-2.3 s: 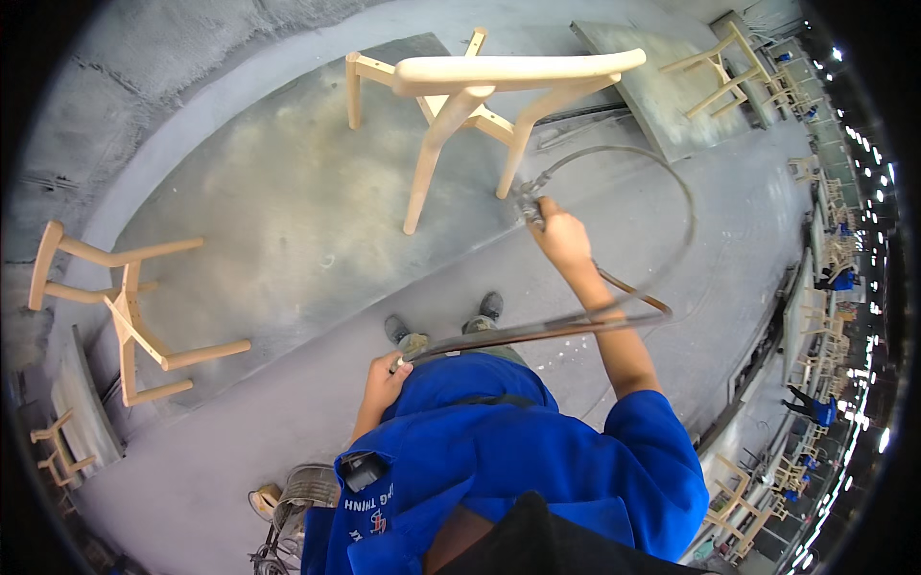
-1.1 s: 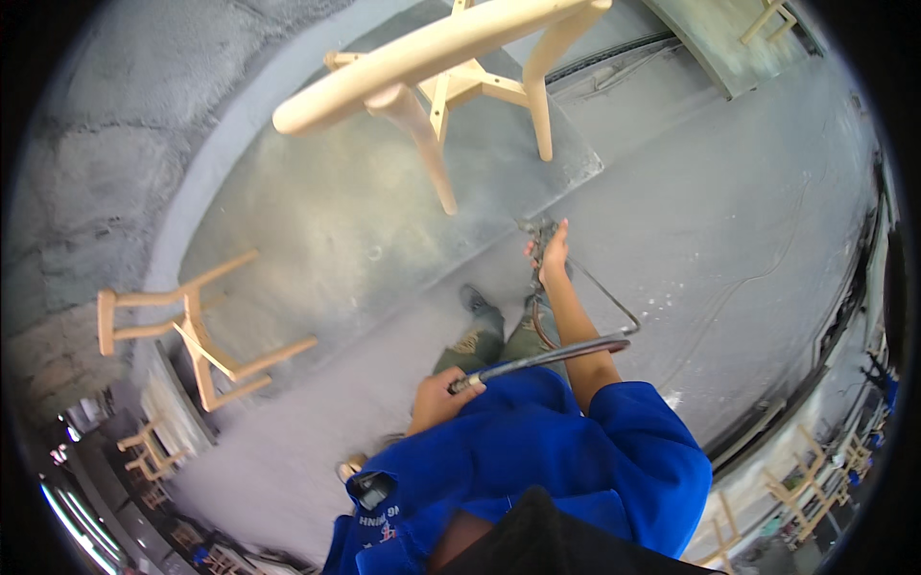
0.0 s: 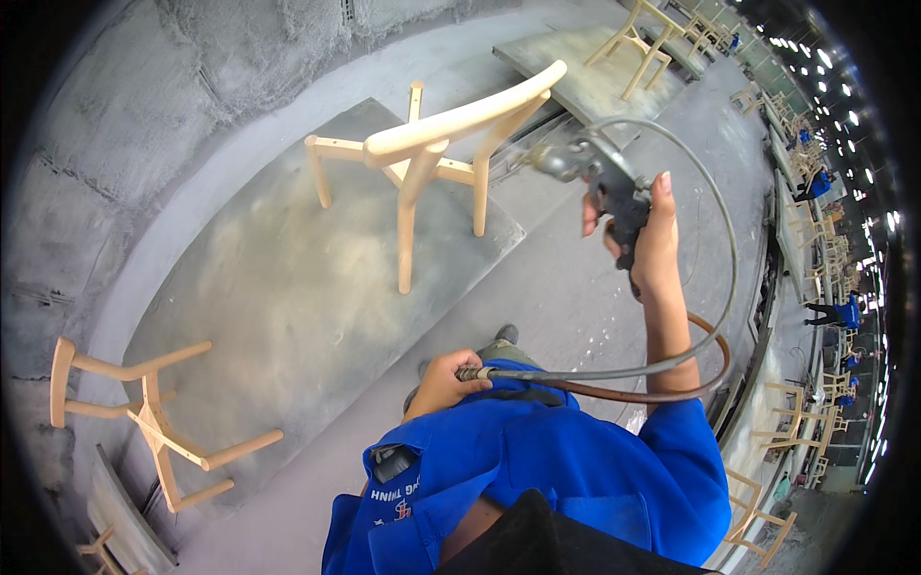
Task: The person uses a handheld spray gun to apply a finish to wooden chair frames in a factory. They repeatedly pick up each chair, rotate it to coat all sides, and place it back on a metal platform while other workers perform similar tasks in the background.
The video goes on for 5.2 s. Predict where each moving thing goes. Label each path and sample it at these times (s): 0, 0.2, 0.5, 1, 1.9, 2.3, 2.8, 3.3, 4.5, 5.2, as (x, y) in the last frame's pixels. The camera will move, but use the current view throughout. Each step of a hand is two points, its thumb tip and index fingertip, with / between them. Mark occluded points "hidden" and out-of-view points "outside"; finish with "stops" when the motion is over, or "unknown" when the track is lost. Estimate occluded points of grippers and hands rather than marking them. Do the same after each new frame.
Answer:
metal spray gun: (604, 175) (666, 156) (689, 186) (584, 295) (689, 195) (648, 197) (564, 229) (522, 230) (538, 264) (478, 278)
wooden chair frame: (414, 161) (414, 161) (414, 161) (428, 185) stops
grey and brown spray hoses: (597, 382) (605, 390) (602, 403) (589, 385) (672, 303) (587, 366) (575, 329) (575, 306) (586, 336) (547, 336)
left hand: (493, 384)/(479, 373) (491, 390)/(481, 375) (427, 295)/(404, 256) (448, 286)/(446, 246) (547, 150)/(528, 127) (496, 351)/(491, 352) (527, 369)/(516, 374) (517, 368)/(509, 373) (543, 369)/(527, 373) (525, 365)/(512, 377)
right hand: (664, 171)/(587, 189) (704, 147)/(653, 163) (724, 192)/(673, 191) (609, 285)/(572, 306) (715, 203)/(677, 181) (670, 199)/(636, 189) (583, 220)/(559, 230) (517, 235)/(528, 242) (553, 240)/(523, 269) (491, 261)/(465, 277)

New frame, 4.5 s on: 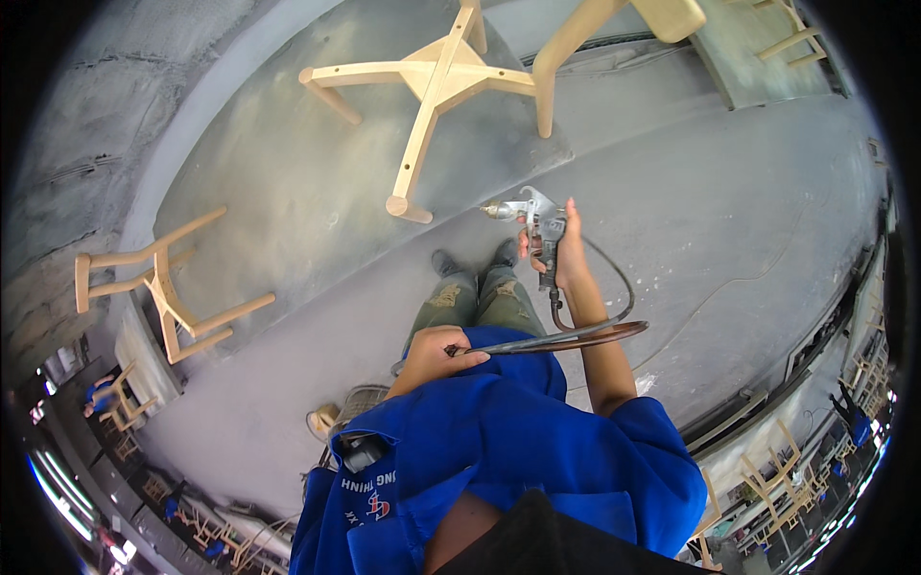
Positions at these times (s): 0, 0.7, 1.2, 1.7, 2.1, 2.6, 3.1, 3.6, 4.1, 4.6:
metal spray gun: (541, 221) (489, 196) (481, 174) (541, 170) (541, 216) (536, 57) (512, 163) (529, 234) (539, 241) (535, 258)
wooden chair frame: (446, 72) (446, 72) (446, 72) (446, 72) (446, 72) (446, 72) (446, 72) (438, 82) (360, 188) (306, 139)
grey and brown spray hoses: (554, 342) (521, 311) (509, 290) (504, 272) (551, 305) (555, 404) (440, 301) (455, 310) (469, 319) (521, 351)
left hand: (482, 358)/(463, 354) (475, 337)/(458, 341) (458, 319)/(446, 326) (479, 295)/(462, 308) (473, 305)/(462, 307) (424, 322)/(423, 306) (385, 178)/(372, 172) (453, 174)/(449, 170) (397, 289)/(391, 275) (379, 173)/(388, 189)
right hand: (574, 198)/(520, 219) (513, 179)/(473, 190) (501, 153)/(481, 160) (561, 163)/(538, 151) (542, 206)/(541, 219) (526, 101)/(543, 68) (504, 186)/(520, 180) (518, 236)/(531, 242) (535, 246)/(539, 251) (546, 247)/(532, 261)

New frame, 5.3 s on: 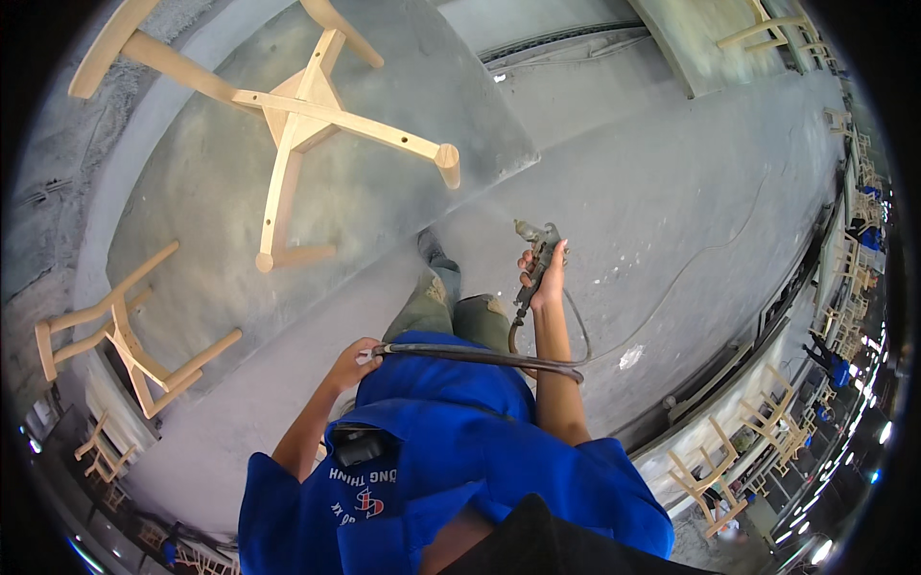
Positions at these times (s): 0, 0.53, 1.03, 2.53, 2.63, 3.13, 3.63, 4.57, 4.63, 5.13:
metal spray gun: (541, 250) (445, 260) (513, 290) (347, 298) (327, 300) (282, 365) (369, 316) (194, 218) (204, 208) (204, 181)
grey and brown spray hoses: (482, 356) (487, 332) (501, 438) (311, 434) (298, 424) (292, 499) (293, 466) (281, 440) (273, 417) (256, 403)
left hand: (380, 354)/(380, 343) (371, 401)/(376, 397) (394, 441)/(381, 433) (261, 450)/(262, 449) (252, 448)/(256, 447) (229, 432)/(245, 430) (225, 414)/(246, 426) (216, 404)/(239, 414) (217, 406)/(239, 416) (226, 415)/(244, 426)
right hand: (567, 235)/(535, 241) (445, 270)/(455, 254) (492, 297)/(504, 287) (337, 299)/(344, 300) (322, 306)/(332, 300) (282, 376)/(289, 368) (360, 323)/(381, 317) (199, 237)/(202, 217) (206, 225)/(212, 206) (199, 194)/(212, 180)

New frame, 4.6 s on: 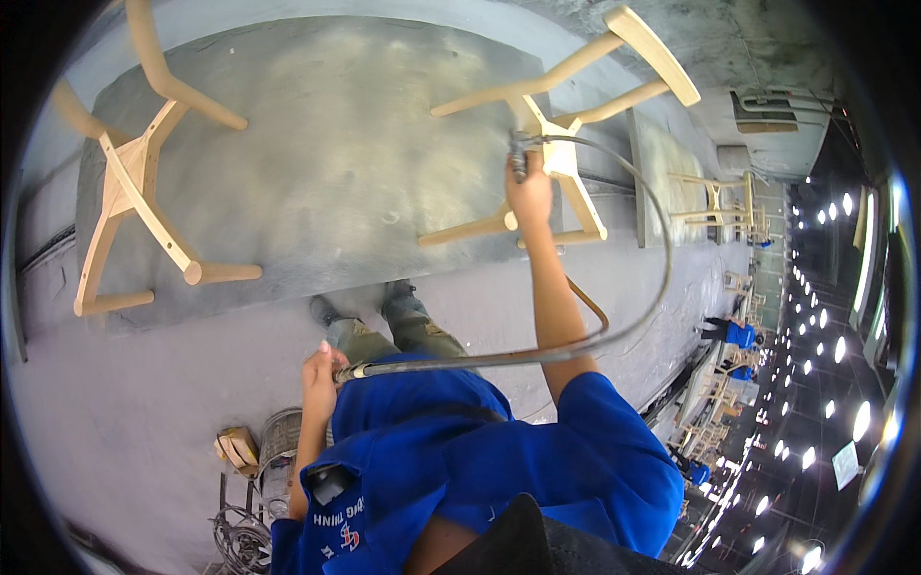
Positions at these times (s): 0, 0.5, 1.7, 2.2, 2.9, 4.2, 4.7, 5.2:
metal spray gun: (520, 152) (500, 127) (565, 183) (532, 292) (516, 227) (669, 231) (684, 116) (750, 138)
grey and brown spray hoses: (489, 359) (474, 341) (532, 365) (550, 363) (518, 311) (623, 340) (619, 330) (608, 310)
left hand: (322, 343)/(345, 369) (326, 362)/(340, 386) (377, 355)/(384, 382) (467, 324)/(457, 346) (490, 315)/(480, 340) (568, 290)/(551, 305) (494, 265)/(488, 287) (478, 239)/(472, 262)
right hand: (508, 162)/(522, 156) (487, 129)/(497, 131) (552, 182)/(553, 186) (559, 281)/(524, 282) (528, 251)/(519, 222) (693, 249)/(655, 228) (682, 135)/(686, 117) (774, 140)/(736, 140)

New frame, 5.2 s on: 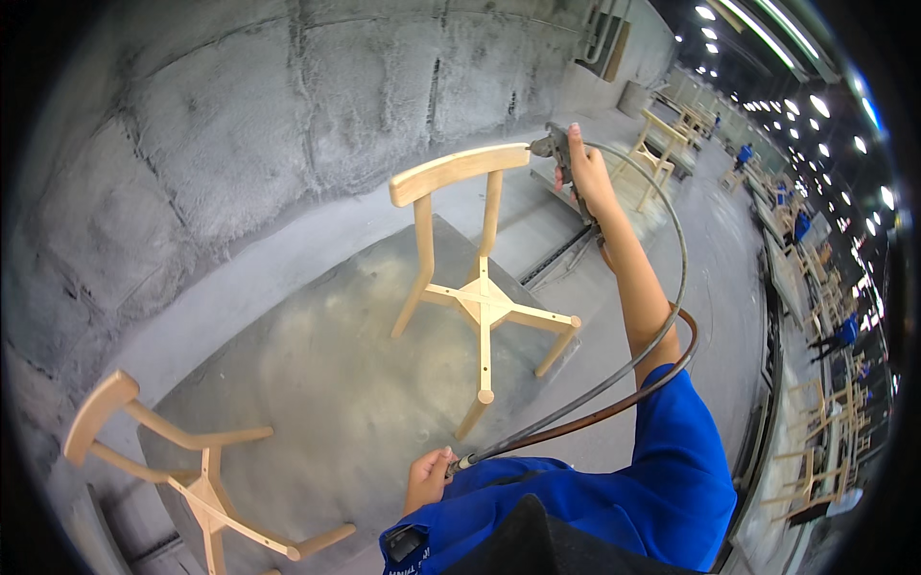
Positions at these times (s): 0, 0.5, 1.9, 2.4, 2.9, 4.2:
metal spray gun: (561, 152) (578, 218) (489, 316) (610, 310) (617, 226) (593, 298)
grey and brown spray hoses: (590, 410) (575, 442) (561, 428) (627, 396) (641, 350) (639, 369)
left hand: (446, 449)/(458, 463) (441, 439)/(446, 454) (423, 429)/(433, 444) (533, 390)/(535, 401) (580, 358)/(580, 371) (583, 378)/(584, 391)
right hand: (573, 126)/(558, 167) (601, 192)/(566, 223) (489, 301)/(488, 313) (621, 299)/(606, 302) (632, 219)/(610, 218) (605, 279)/(588, 296)

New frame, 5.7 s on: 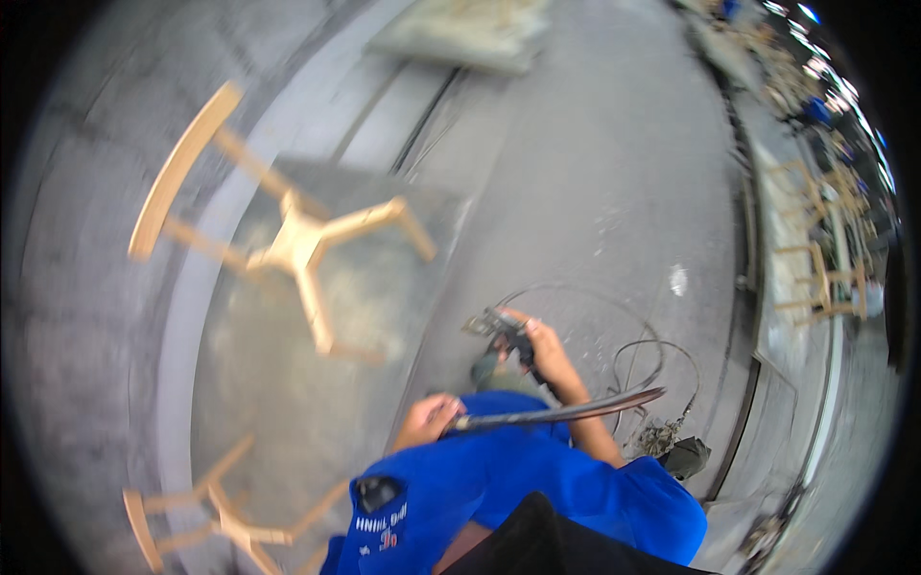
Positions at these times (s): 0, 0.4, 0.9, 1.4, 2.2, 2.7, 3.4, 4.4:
metal spray gun: (505, 332) (628, 281) (609, 273) (618, 150) (621, 81) (631, 45) (627, 17) outside
grey and brown spray hoses: (561, 414) (622, 378) (672, 326) (672, 178) (655, 111) (665, 69) (636, 24) outside
left hand: (459, 402)/(467, 412) (545, 327)/(543, 342) (598, 264)/(597, 275) (602, 180)/(605, 190) (615, 100)/(616, 113) (631, 62)/(629, 69) (626, 26)/(628, 32) outside
right hand: (528, 319)/(503, 311) (649, 279)/(628, 261) (661, 269)/(616, 249) (659, 126)/(617, 124) (642, 68)/(622, 68) (642, 36)/(630, 39) (621, 11)/(623, 12) outside

